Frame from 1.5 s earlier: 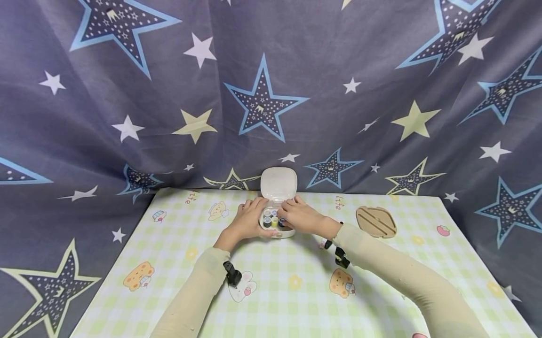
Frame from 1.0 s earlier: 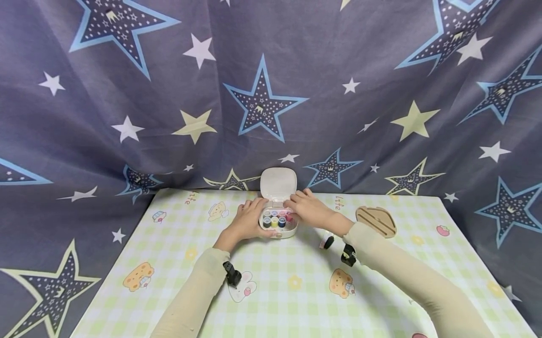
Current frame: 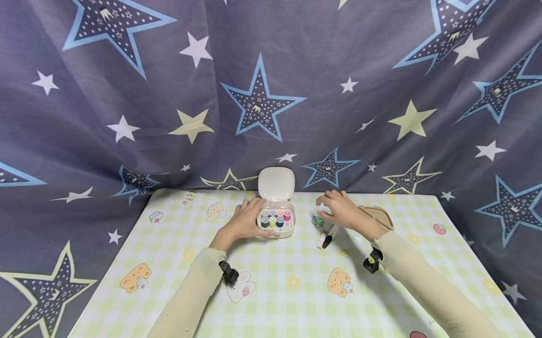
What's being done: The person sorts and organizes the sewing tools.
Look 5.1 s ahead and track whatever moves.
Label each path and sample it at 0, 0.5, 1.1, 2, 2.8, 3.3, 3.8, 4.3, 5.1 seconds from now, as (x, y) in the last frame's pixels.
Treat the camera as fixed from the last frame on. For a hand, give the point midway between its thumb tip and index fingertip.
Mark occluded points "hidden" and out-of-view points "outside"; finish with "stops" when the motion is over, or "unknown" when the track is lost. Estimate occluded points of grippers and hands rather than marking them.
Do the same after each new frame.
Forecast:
green thread spool: (319, 223) (319, 223) (319, 222) (319, 221) (316, 214) (312, 205) (302, 200) (293, 205) (289, 216)
right hand: (310, 209) (312, 217) (313, 217) (312, 217) (310, 209) (306, 202) (296, 199) (287, 204) (283, 213)

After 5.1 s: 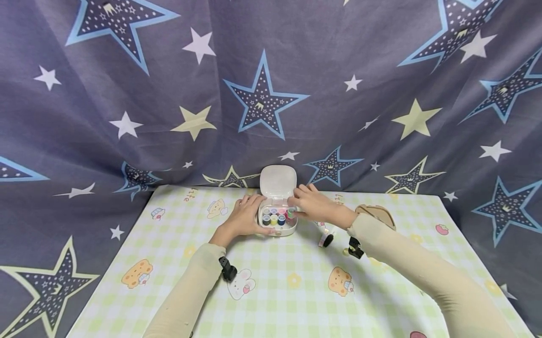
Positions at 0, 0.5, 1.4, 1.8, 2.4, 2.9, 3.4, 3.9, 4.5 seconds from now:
right hand: (284, 211) (282, 215) (283, 218) (284, 218) (283, 217) (283, 217) (287, 207) (330, 188) (359, 207)

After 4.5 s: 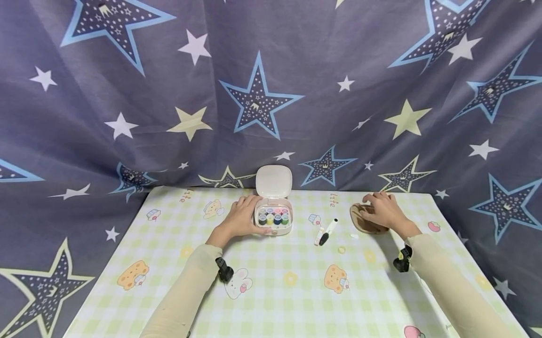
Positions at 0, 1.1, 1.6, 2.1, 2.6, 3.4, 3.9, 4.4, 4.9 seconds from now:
tan insert tray: (368, 219) (368, 218) (367, 218) (363, 211) (346, 195) (303, 194) (284, 203) (274, 207) (272, 211)
right hand: (354, 206) (359, 216) (360, 219) (359, 212) (342, 197) (300, 193) (282, 202) (272, 208) (268, 211)

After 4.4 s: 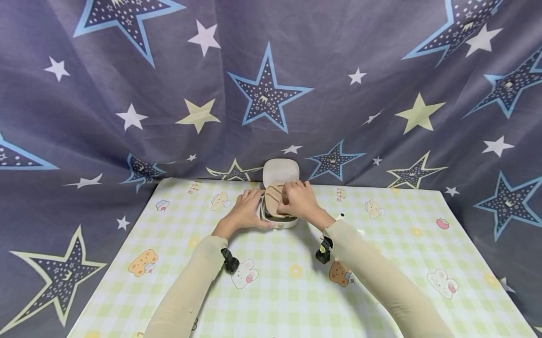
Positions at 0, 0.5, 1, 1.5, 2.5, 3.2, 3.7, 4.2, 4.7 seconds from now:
right hand: (279, 202) (275, 205) (273, 207) (273, 208) (289, 192) (323, 204) (330, 215) (330, 220) (329, 220)

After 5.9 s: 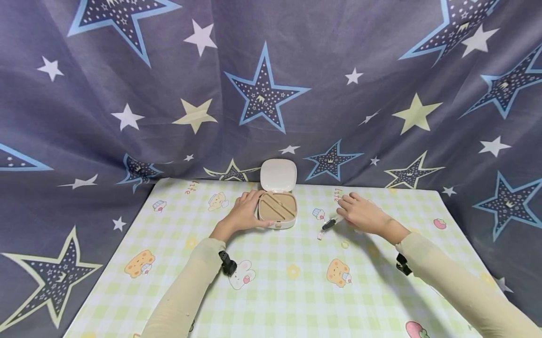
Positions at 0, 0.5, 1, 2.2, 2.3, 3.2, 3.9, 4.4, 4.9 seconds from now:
white thread snips with black cap: (337, 220) (325, 203) (307, 187) (279, 202) stops
right hand: (335, 214) (324, 201) (307, 190) (279, 206) (279, 206) (277, 207) stops

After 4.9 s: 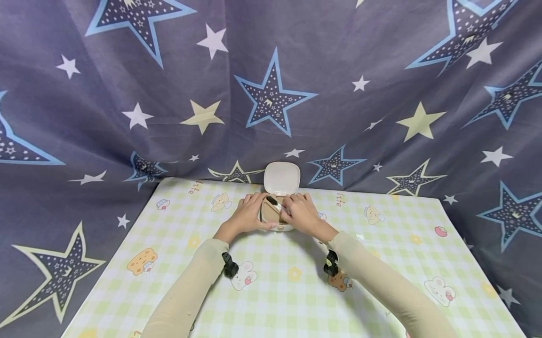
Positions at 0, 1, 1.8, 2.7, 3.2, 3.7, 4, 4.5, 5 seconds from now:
small pink seam ripper: (324, 235) (324, 235) (324, 235) (323, 236) (322, 236) (318, 230) (317, 218) (310, 199) (297, 193)
right hand: (278, 207) (314, 214) (317, 230) (317, 232) (315, 231) (317, 225) (314, 216) (308, 199) (296, 196)

